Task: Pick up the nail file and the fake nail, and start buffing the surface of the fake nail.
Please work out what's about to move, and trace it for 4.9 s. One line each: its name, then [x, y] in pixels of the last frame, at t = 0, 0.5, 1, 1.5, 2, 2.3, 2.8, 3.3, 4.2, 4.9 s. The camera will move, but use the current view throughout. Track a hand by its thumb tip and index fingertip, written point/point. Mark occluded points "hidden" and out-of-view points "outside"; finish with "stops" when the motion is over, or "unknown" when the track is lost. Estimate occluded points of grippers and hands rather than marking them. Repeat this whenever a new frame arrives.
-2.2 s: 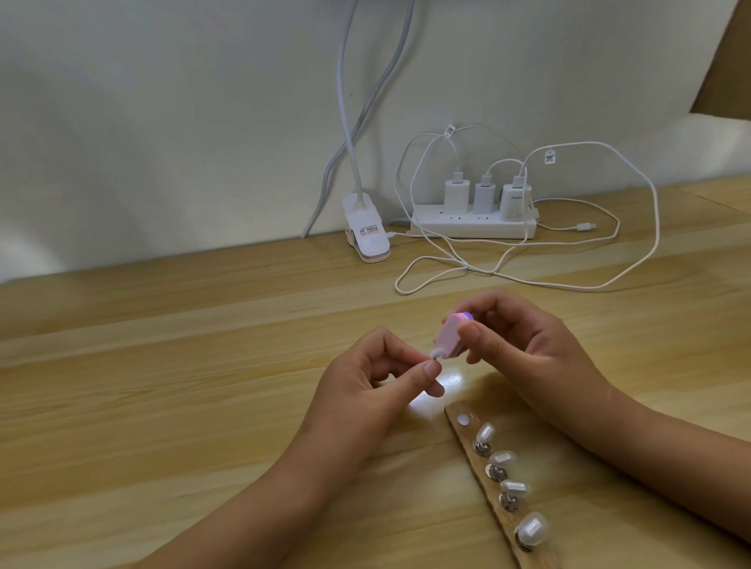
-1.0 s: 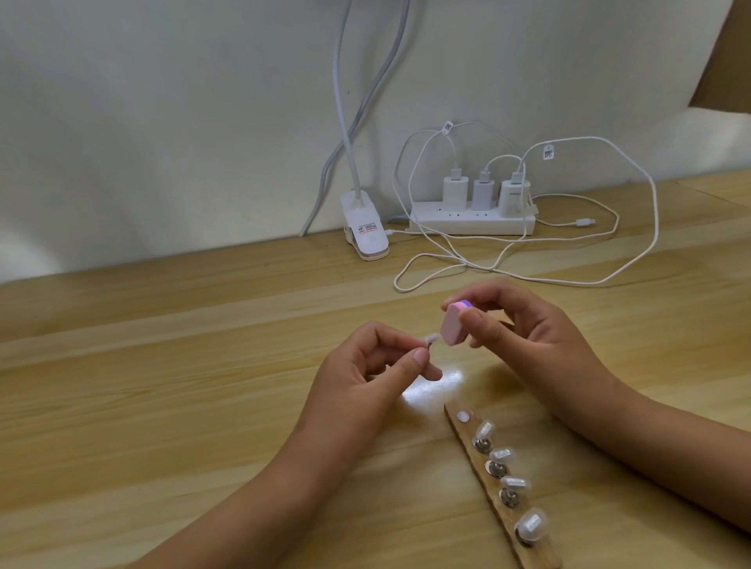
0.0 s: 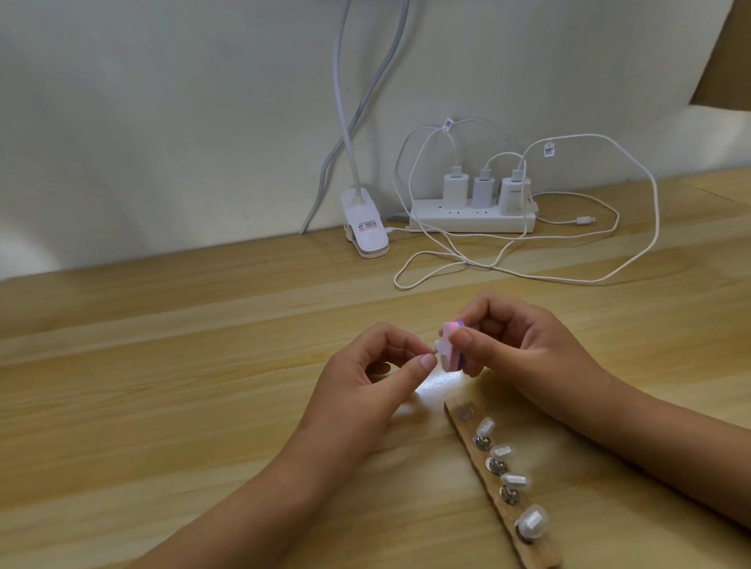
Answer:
pink and purple nail buffer: [452, 346] [451, 337] [451, 340] [451, 339] [452, 333] [454, 325] [449, 329] [455, 336] [451, 345] [450, 340]
right hand: [455, 331]/[452, 336] [453, 330]/[447, 335] [452, 335]/[448, 336] [459, 325]/[446, 321] [458, 321]/[437, 314] [464, 315]/[437, 304] [460, 317]/[431, 307] [452, 330]/[449, 323] [453, 335]/[448, 328] [455, 327]/[445, 321]

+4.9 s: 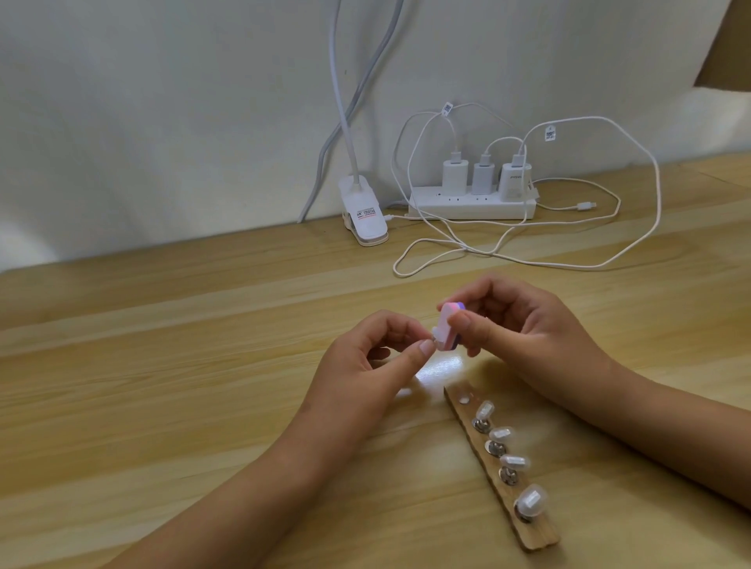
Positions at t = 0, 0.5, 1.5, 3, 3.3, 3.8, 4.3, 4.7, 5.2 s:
pink and purple nail buffer: [449, 325] [446, 339] [452, 336] [445, 302] [440, 316] [436, 321] [437, 324] [445, 312] [440, 318]
right hand: [454, 311]/[444, 306] [444, 320]/[441, 323] [444, 323]/[451, 322] [456, 303]/[439, 282] [455, 314]/[436, 298] [455, 313]/[436, 296] [453, 315]/[435, 298] [460, 308]/[439, 285] [456, 312]/[434, 296]

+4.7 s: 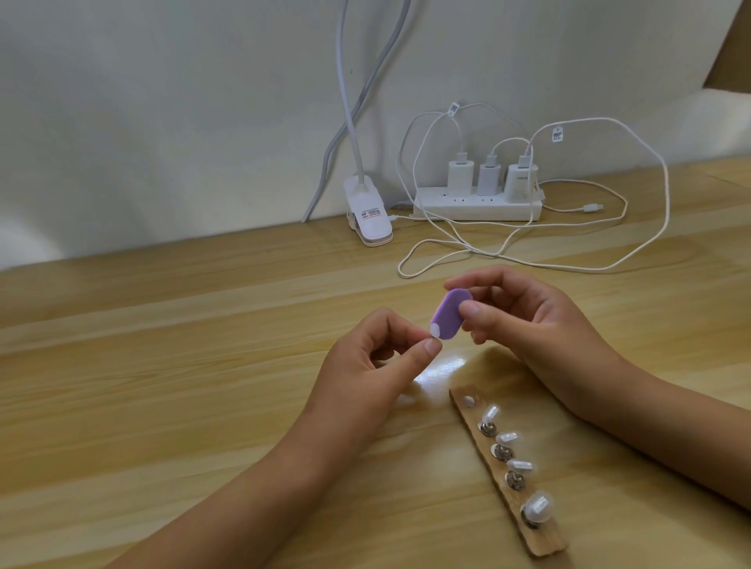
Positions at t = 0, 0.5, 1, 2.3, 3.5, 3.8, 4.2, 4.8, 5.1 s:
pink and purple nail buffer: [451, 313] [446, 320] [442, 325] [459, 314] [452, 309] [443, 325] [444, 319] [464, 293] [467, 289]
clear fake nail on metal stand: [434, 334] hidden hidden [450, 344] [436, 333] [435, 333] [434, 333] [432, 333] [473, 388]
left hand: [438, 345]/[431, 352] [440, 341]/[432, 347] [441, 341]/[433, 348] [447, 351]/[444, 346] [437, 344]/[437, 340] [441, 341]/[435, 344] [442, 342]/[433, 347] [445, 345]/[435, 342] [480, 395]/[481, 381]
right hand: [466, 309]/[445, 286] [462, 314]/[439, 297] [457, 318]/[435, 299] [465, 301]/[443, 296] [467, 309]/[451, 292] [461, 316]/[450, 299] [459, 313]/[451, 297] [469, 293]/[470, 273] [479, 285]/[474, 267]

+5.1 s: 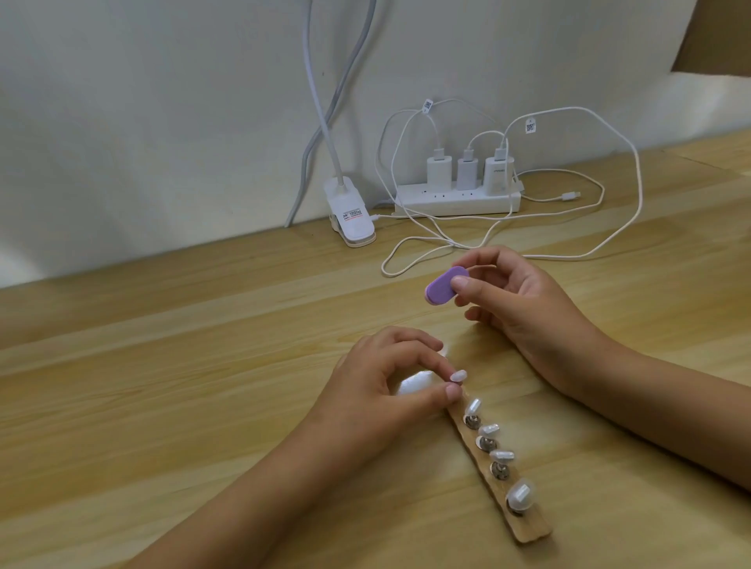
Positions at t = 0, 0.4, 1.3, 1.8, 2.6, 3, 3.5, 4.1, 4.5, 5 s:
pink and purple nail buffer: [446, 285] [449, 284] [448, 285] [439, 307] [432, 318] [425, 311] [427, 314] stops
clear fake nail on metal stand: [473, 414] [473, 414] [390, 317] [426, 337] [424, 336] [424, 336] [422, 334] [422, 337] [419, 334] [415, 333]
left hand: [464, 389]/[464, 375] [457, 385]/[449, 379] [415, 323]/[405, 330] [431, 350]/[433, 349] [436, 345]/[435, 349] [428, 347]/[430, 343] [426, 346]/[425, 345] [428, 346]/[426, 353] [424, 346]/[422, 353] [428, 338]/[422, 349]
right hand: [457, 281]/[452, 263] [461, 279]/[453, 261] [454, 277]/[448, 265] [444, 297]/[427, 285] [440, 306]/[408, 295] [441, 310]/[415, 289] [440, 317]/[416, 286] [432, 324]/[414, 297] [424, 323]/[432, 301] [427, 323]/[430, 301]

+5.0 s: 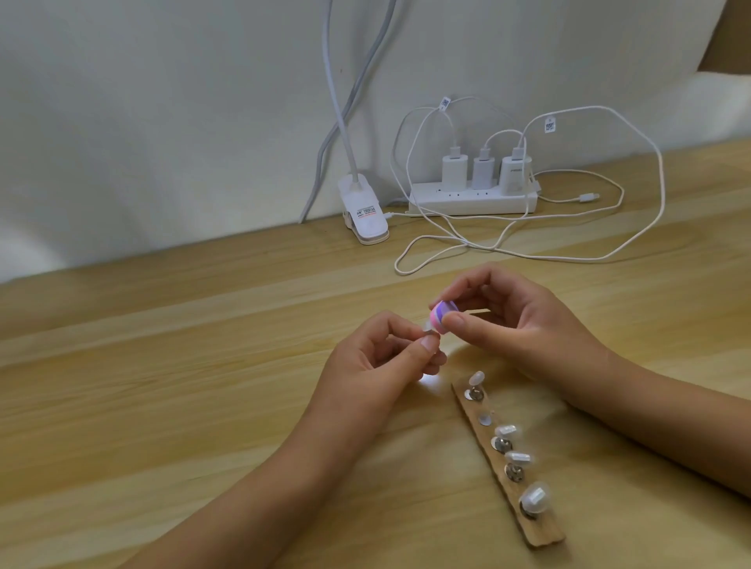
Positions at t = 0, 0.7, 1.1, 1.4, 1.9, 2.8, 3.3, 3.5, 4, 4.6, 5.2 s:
pink and purple nail buffer: [442, 316] [443, 320] [447, 311] [454, 302] [445, 319] [446, 320] [447, 316] [447, 314] [441, 313] [445, 315] [455, 317]
clear fake nail on metal stand: [431, 331] [433, 335] [438, 334] [439, 336] hidden hidden [438, 336] [437, 335] [435, 333] [438, 334] [445, 339]
left hand: [444, 336]/[437, 347] [440, 343]/[443, 347] [448, 342]/[440, 350] [450, 340]/[441, 350] [449, 339]/[444, 350] [444, 344]/[441, 354] [444, 346]/[443, 353] [442, 344]/[439, 352] [442, 343]/[438, 349] [442, 343]/[443, 348] [456, 346]/[445, 344]
right hand: [443, 321]/[445, 299] [441, 324]/[441, 300] [448, 317]/[442, 295] [451, 309]/[446, 284] [435, 329]/[437, 302] [437, 327]/[434, 304] [440, 322]/[436, 303] [445, 320]/[438, 301] [448, 323]/[436, 294] [453, 313]/[426, 298] [471, 287]/[435, 305]

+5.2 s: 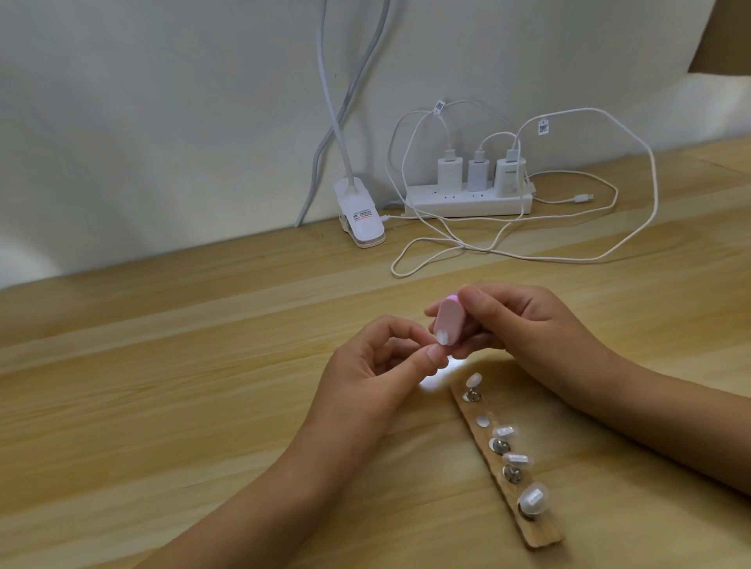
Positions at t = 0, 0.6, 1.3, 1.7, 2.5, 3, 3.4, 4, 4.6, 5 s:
left hand: [452, 349]/[441, 347] [447, 353]/[443, 350] [445, 353]/[444, 358] [442, 353]/[442, 349] [441, 353]/[440, 353] [447, 353]/[444, 351] [447, 354]/[445, 353] [437, 347]/[435, 341] stops
right hand: [466, 289]/[431, 308] [460, 298]/[431, 299] [467, 293]/[440, 296] [459, 304]/[433, 305] [455, 309]/[432, 314] [452, 311]/[426, 317] [452, 307]/[425, 315] [453, 313]/[423, 295] [450, 320]/[424, 298] [453, 316]/[431, 294]

